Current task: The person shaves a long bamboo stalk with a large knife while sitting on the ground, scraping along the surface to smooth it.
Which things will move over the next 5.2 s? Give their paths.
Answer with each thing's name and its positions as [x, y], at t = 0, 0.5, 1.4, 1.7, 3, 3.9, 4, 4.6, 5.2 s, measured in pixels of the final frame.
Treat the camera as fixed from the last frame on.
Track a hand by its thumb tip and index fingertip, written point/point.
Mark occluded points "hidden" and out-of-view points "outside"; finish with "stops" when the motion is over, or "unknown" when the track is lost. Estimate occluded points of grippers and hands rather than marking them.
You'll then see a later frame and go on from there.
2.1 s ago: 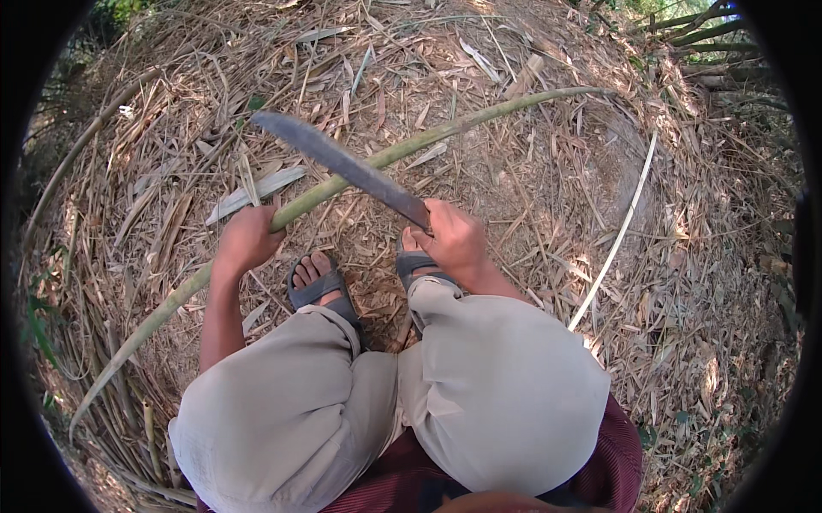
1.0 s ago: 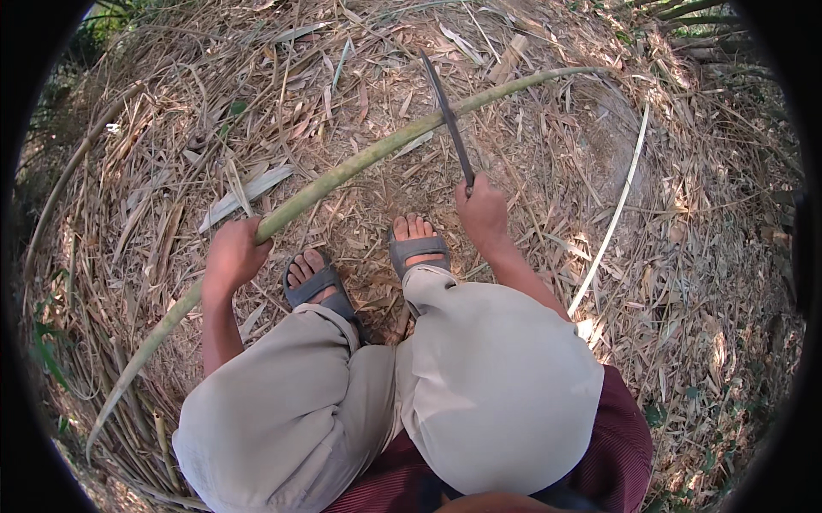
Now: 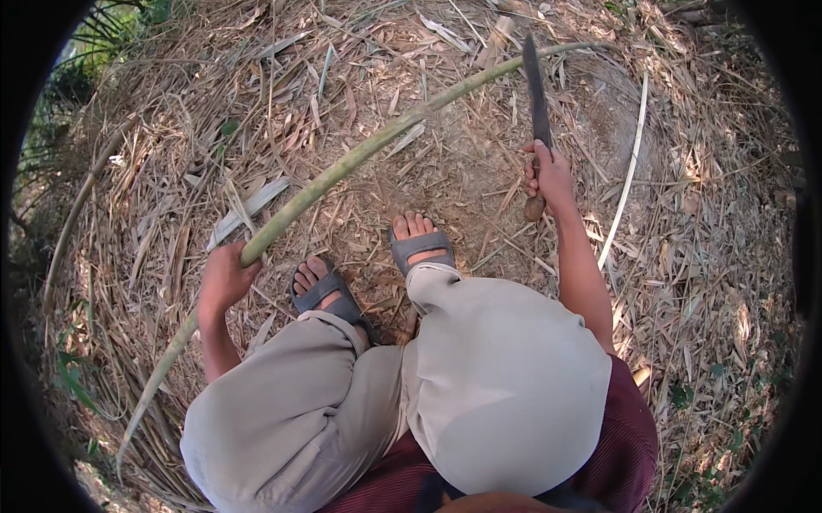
large knife with wooden handle: [541, 124] [450, 145] [409, 170] [486, 122] [450, 137] [465, 120] [472, 137] [422, 124] [469, 123]
long green bamboo stalk: [353, 159] [350, 163] [339, 170] [330, 163] [332, 176] [330, 164] [342, 170] [341, 137] [326, 161]
left hand: [257, 264]/[248, 260] [257, 256]/[247, 254] [251, 257]/[242, 257] [248, 254]/[242, 249] [246, 254]/[236, 253] [225, 284]/[220, 280] [236, 278]/[231, 272] [222, 265]/[217, 263] [228, 269]/[223, 266]
right hand: [537, 143]/[525, 153] [472, 151]/[473, 169] [432, 175]/[436, 196] [486, 130]/[479, 148] [449, 145]/[446, 166] [471, 136]/[471, 158] [474, 148]/[474, 171] [430, 140]/[430, 157] [461, 139]/[458, 158]

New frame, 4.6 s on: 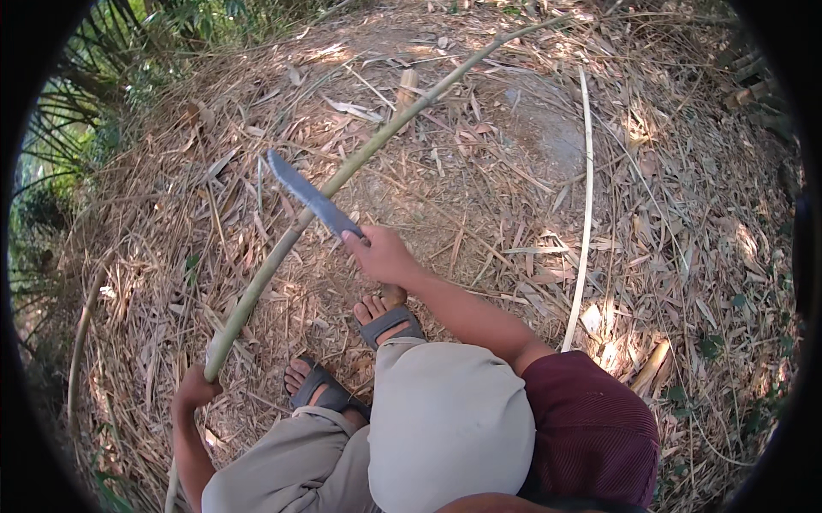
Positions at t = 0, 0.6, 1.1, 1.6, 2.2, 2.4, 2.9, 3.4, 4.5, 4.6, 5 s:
large knife with wooden handle: [337, 222] [379, 203] [317, 291] [358, 249] [337, 260] [375, 212] [366, 217] [349, 238] [369, 239] [369, 240] [348, 258]
long green bamboo stalk: [283, 248] [276, 274] [274, 283] [285, 284] [281, 291] [278, 286] [282, 289] [279, 285] [281, 287] [276, 291] [283, 292]
left hand: [217, 386]/[213, 384] [223, 388]/[219, 386] [223, 387]/[219, 383] [228, 386]/[227, 381] [227, 386]/[228, 379] [225, 387]/[227, 380] [228, 384]/[230, 379] [223, 383]/[226, 375] [242, 381]/[222, 369] [239, 376]/[217, 362] [240, 380]/[232, 380]
right hand: [347, 234]/[355, 248] [377, 220]/[382, 238] [332, 292]/[348, 303] [364, 259]/[376, 271] [343, 274]/[357, 287] [369, 229]/[374, 249] [356, 239]/[364, 258] [356, 247]/[369, 266] [370, 252]/[378, 268] [372, 254]/[381, 270] [356, 270]/[368, 283]

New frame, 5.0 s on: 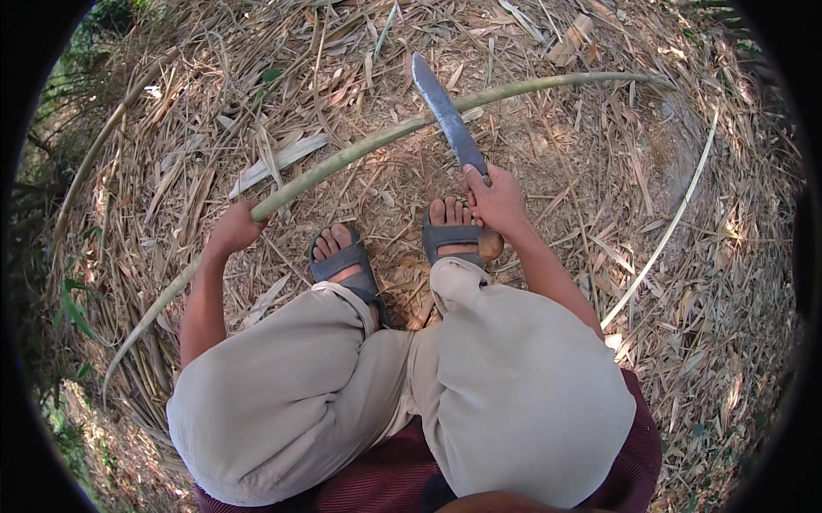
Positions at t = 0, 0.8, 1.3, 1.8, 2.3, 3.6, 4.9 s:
large knife with wooden handle: [466, 150] [499, 112] [472, 132] [447, 142] [442, 156] [443, 136] [433, 128]
long green bamboo stalk: [363, 146] [341, 118] [355, 140] [354, 144] [350, 151] [350, 139] [348, 131]
left hand: [268, 219]/[259, 216] [209, 230]/[200, 214] [240, 210]/[230, 206] [255, 206]/[247, 203] [257, 208]/[247, 201] [255, 213]/[255, 196] [269, 201]/[260, 201]
right hand: [468, 167]/[471, 187] [496, 132]/[489, 165] [474, 153]/[473, 180] [454, 162]/[459, 184] [453, 169]/[458, 194] [448, 150]/[450, 178] [435, 143]/[445, 170]

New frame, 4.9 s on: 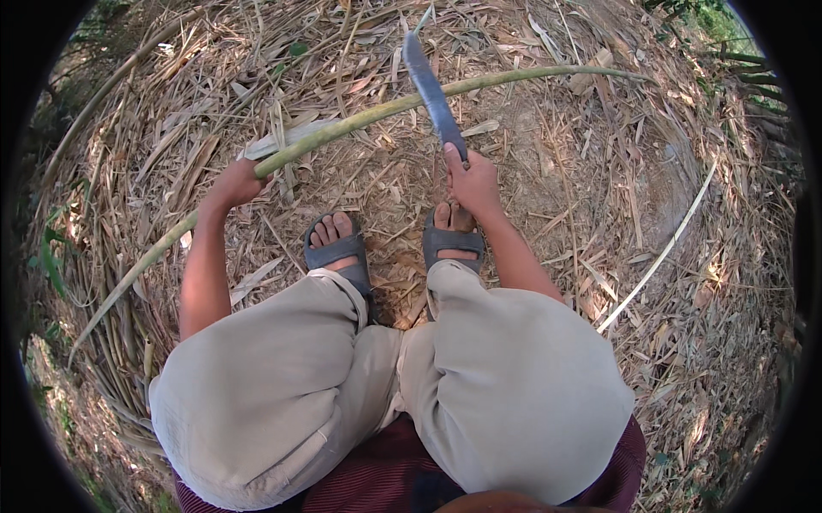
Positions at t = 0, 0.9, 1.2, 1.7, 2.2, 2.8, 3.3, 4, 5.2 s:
large knife with wooden handle: [448, 131] [450, 127] [437, 132] [436, 129] [428, 145] [458, 144] [490, 125] [486, 126] [473, 120]
long green bamboo stalk: [360, 121] [355, 118] [354, 119] [354, 119] [354, 123] [356, 151] [356, 142] [356, 118] [359, 112]
left hand: [269, 179]/[259, 178] [264, 181]/[252, 181] [264, 178]/[252, 179] [264, 177]/[252, 178] [258, 178]/[253, 175] [247, 189]/[238, 198] [257, 198]/[245, 194] [262, 189]/[247, 195] [228, 179]/[216, 186]
right hand: [449, 146]/[453, 173] [448, 138]/[457, 162] [442, 138]/[446, 165] [436, 146]/[437, 173] [435, 158]/[443, 178] [462, 165]/[467, 194] [480, 138]/[482, 165] [481, 141]/[478, 166] [470, 150]/[471, 180]

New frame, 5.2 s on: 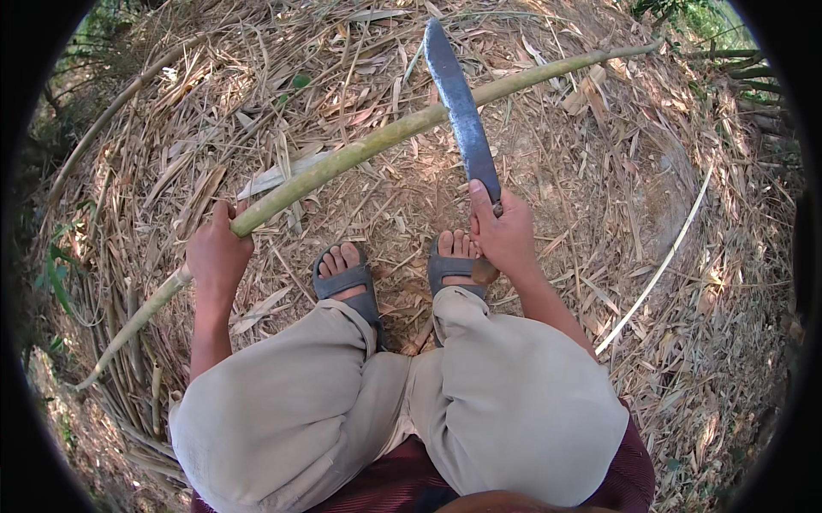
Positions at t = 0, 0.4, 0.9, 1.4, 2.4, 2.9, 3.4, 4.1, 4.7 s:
large knife with wooden handle: [475, 154] [504, 141] [479, 154] [528, 131] [466, 160] [537, 138] [515, 147] [534, 161] [437, 206]
long green bamboo stalk: [366, 146] [367, 140] [356, 135] [357, 124] [328, 89] [338, 99] [363, 148] [383, 164] [379, 164]
left hand: [242, 210]/[230, 217] [241, 202]/[227, 215] [225, 197]/[218, 211] [213, 195]/[205, 207] [167, 174]/[162, 188] [182, 184]/[177, 198] [248, 217]/[241, 210] [241, 256]/[212, 264] [266, 247]/[244, 241]
right hand: [474, 184]/[474, 212] [494, 171]/[489, 199] [486, 183]/[488, 217] [508, 172]/[500, 201] [500, 215]/[504, 234] [535, 179]/[531, 212] [512, 180]/[509, 202] [523, 210]/[513, 222] [478, 220]/[478, 253]

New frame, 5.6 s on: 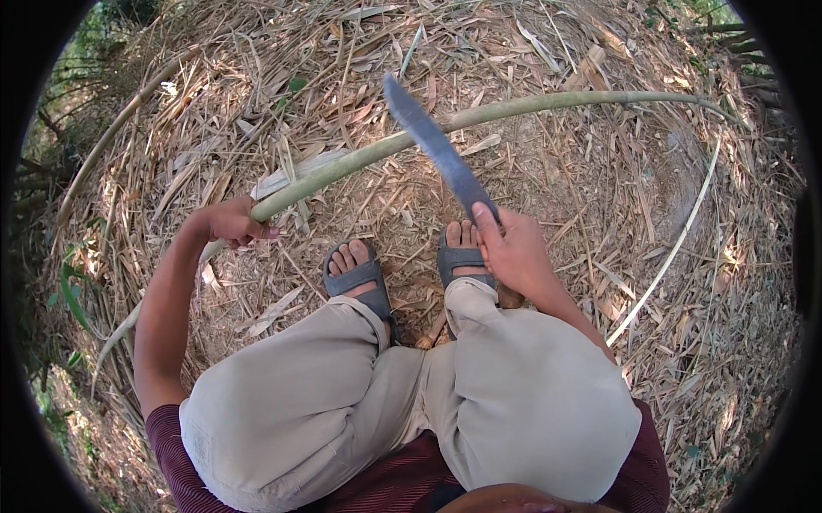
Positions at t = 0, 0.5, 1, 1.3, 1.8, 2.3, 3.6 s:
large knife with wooden handle: [462, 182] [509, 172] [521, 147] [466, 182] [491, 165] [486, 167] [423, 200]
left hand: [279, 236]/[256, 236] [288, 235]/[267, 238] [285, 222]/[269, 224] [288, 225]/[272, 225] [290, 218]/[271, 220] [286, 215]/[272, 212] [293, 199]/[285, 195]
right hand: [482, 205]/[484, 235] [505, 190]/[497, 221] [525, 158]/[514, 185] [473, 195]/[472, 225] [492, 178]/[483, 206] [490, 179]/[484, 207] [436, 209]/[443, 230]

